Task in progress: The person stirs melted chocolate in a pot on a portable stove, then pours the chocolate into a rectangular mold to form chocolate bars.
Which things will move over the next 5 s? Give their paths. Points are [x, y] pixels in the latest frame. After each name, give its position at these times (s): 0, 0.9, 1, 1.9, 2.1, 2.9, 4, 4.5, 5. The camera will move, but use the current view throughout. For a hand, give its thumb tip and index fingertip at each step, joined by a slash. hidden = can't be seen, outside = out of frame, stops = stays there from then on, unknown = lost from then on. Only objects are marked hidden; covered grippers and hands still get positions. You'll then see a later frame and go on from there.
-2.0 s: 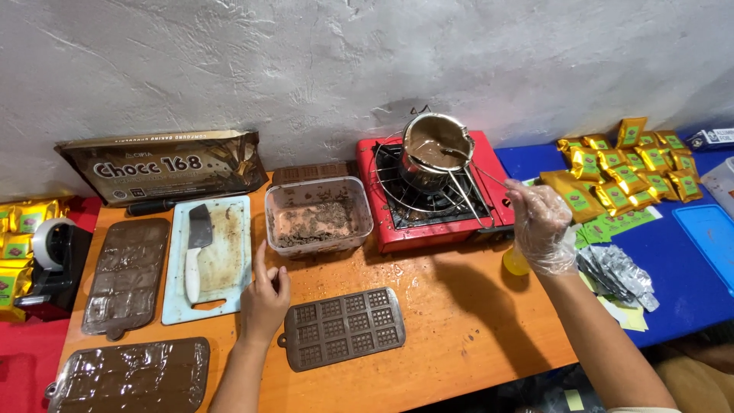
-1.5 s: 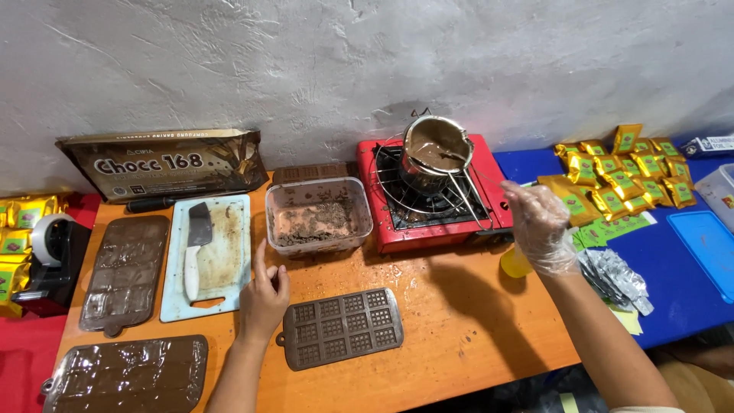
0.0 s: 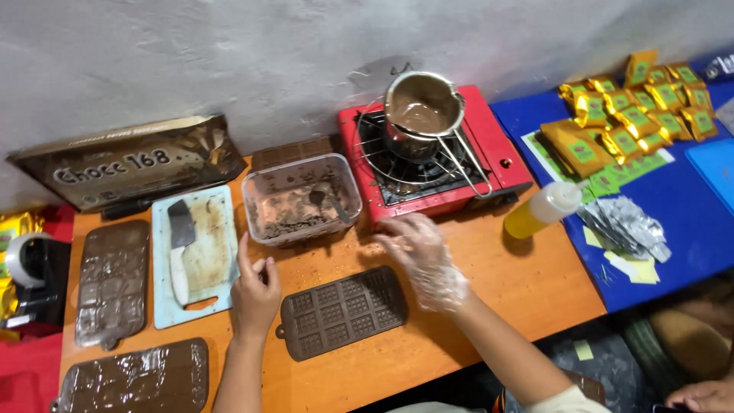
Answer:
squeeze bottle of yellow oil: [541, 210] [572, 235] stops
right hand: [379, 235]/[380, 220] [529, 237]/[569, 222] [530, 241]/[572, 229] [509, 209]/[521, 203] [508, 212]/[515, 205] [507, 207]/[513, 203] [507, 207]/[512, 205] [506, 208]/[511, 204] [519, 207]/[510, 207]

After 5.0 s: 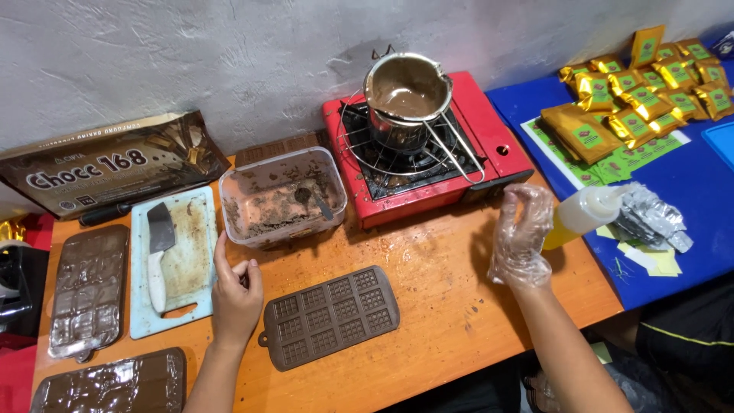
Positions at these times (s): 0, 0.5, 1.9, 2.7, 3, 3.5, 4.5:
steel melting pot with long wire handle: [407, 89] [409, 89] [414, 74] [412, 119] [418, 96] [421, 50] [423, 47]
right hand: [515, 190]/[506, 192] [460, 155]/[459, 175] [475, 113]/[463, 157] [492, 183]/[497, 232] [492, 170]/[496, 215] [481, 107]/[472, 155] [482, 113]/[474, 164]

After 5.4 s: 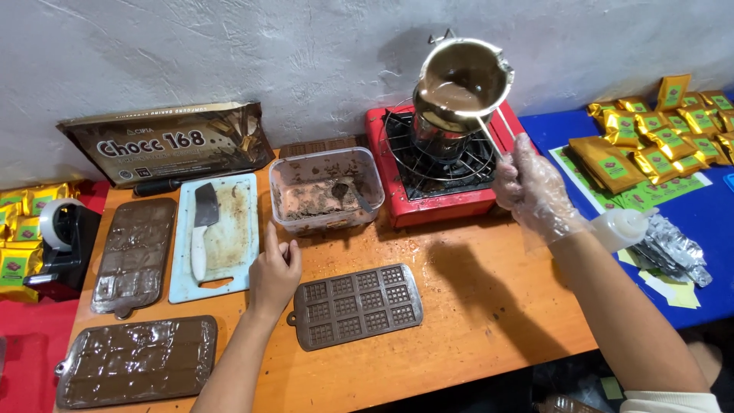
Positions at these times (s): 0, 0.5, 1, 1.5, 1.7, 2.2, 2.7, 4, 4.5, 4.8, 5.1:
steel melting pot with long wire handle: [464, 79] [478, 66] [470, 74] [462, 69] [464, 76] [475, 73] [471, 73] [473, 67] [475, 59] stops
clear plastic tub of chocolate shavings: [327, 190] [327, 190] [327, 190] [327, 190] [327, 190] [326, 187] [325, 188] [270, 190] stops
brown waffle-pattern silicone mold: [357, 306] [357, 306] [353, 299] [348, 279] stops
left hand: [290, 247]/[273, 220] [282, 250]/[271, 236] [347, 338]/[314, 269] [339, 318]/[308, 250] [334, 318]/[305, 252] [268, 191]/[265, 192] [266, 199]/[266, 190] [201, 187]/[197, 185] [302, 299]/[291, 276] [329, 325]/[317, 281] [328, 322]/[309, 299]
right hand: [524, 129]/[510, 175] [542, 125]/[519, 173] [532, 131]/[522, 178] [523, 124]/[515, 173] [525, 128]/[518, 176] [537, 133]/[525, 177] [531, 134]/[518, 179] [533, 127]/[518, 173] [533, 117]/[527, 163] stops

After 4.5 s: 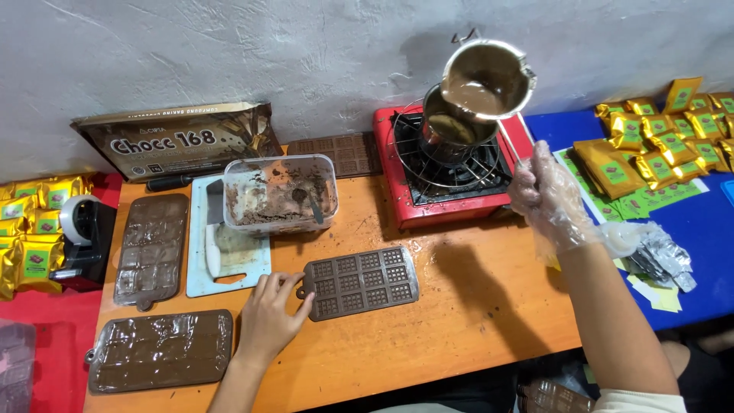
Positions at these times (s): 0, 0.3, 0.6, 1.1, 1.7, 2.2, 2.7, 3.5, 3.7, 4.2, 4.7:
steel melting pot with long wire handle: [487, 80] [491, 81] [487, 81] [484, 94] [492, 92] [484, 93] [484, 96] [468, 127] [452, 153] [414, 182] [408, 190]
clear plastic tub of chocolate shavings: [280, 194] [280, 194] [280, 194] [280, 194] [281, 193] [307, 192] stops
brown waffle-pattern silicone mold: [360, 282] [359, 283] [359, 283] [357, 283] [358, 282] [358, 282] [359, 283] [343, 274] stops
left hand: [312, 297]/[303, 275] [338, 322]/[327, 281] [337, 319]/[319, 298] [330, 317]/[315, 289] [255, 226]/[225, 199] [283, 234]/[248, 206] [343, 319]/[330, 265] [331, 308]/[326, 265] [330, 307]/[326, 265] [320, 293]/[316, 268] [302, 277]/[299, 270]
right hand: [540, 141]/[531, 185] [539, 143]/[533, 187] [537, 145]/[531, 190] [539, 152]/[533, 198] [549, 152]/[534, 198] [538, 155]/[534, 202] [535, 156]/[533, 201] [531, 194]/[534, 240] [518, 214]/[518, 262] [475, 234]/[480, 281] [469, 240]/[476, 284]

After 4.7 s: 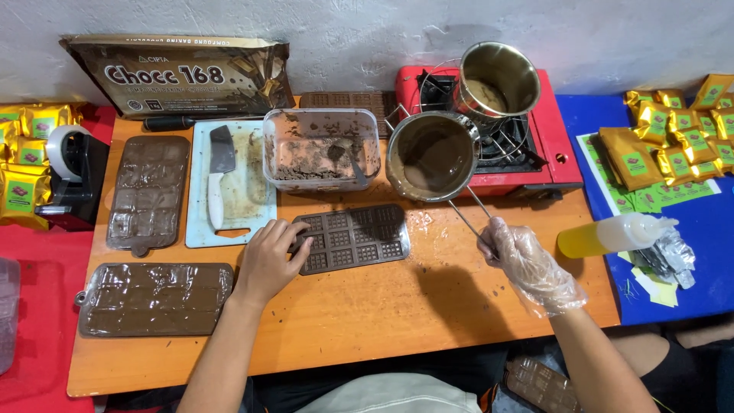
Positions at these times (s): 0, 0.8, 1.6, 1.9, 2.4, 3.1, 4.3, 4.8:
steel melting pot with long wire handle: [432, 157] [430, 157] [420, 166] [421, 166] [417, 170] stops
right hand: [492, 216]/[493, 262] [491, 220]/[494, 260] [485, 227]/[482, 258] [486, 229]/[483, 259] [485, 233]/[484, 264] stops

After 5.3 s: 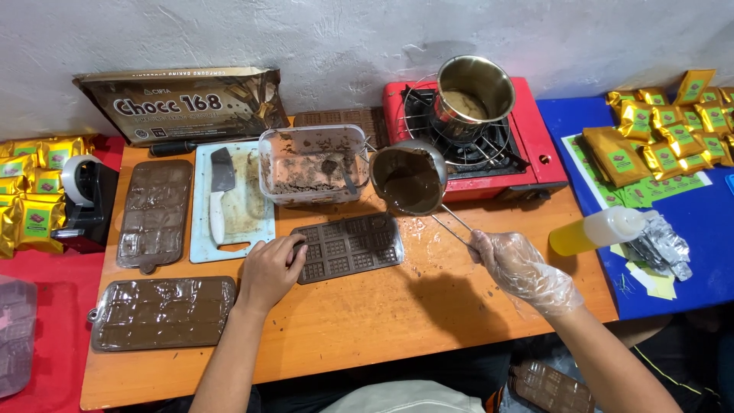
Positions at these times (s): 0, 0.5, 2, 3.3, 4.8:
steel melting pot with long wire handle: [408, 178] [399, 179] [408, 186] [412, 168] [412, 196]
right hand: [474, 237]/[477, 263] [467, 238]/[470, 263] [475, 244]/[478, 269] [482, 217]/[486, 261] [488, 253]/[489, 280]

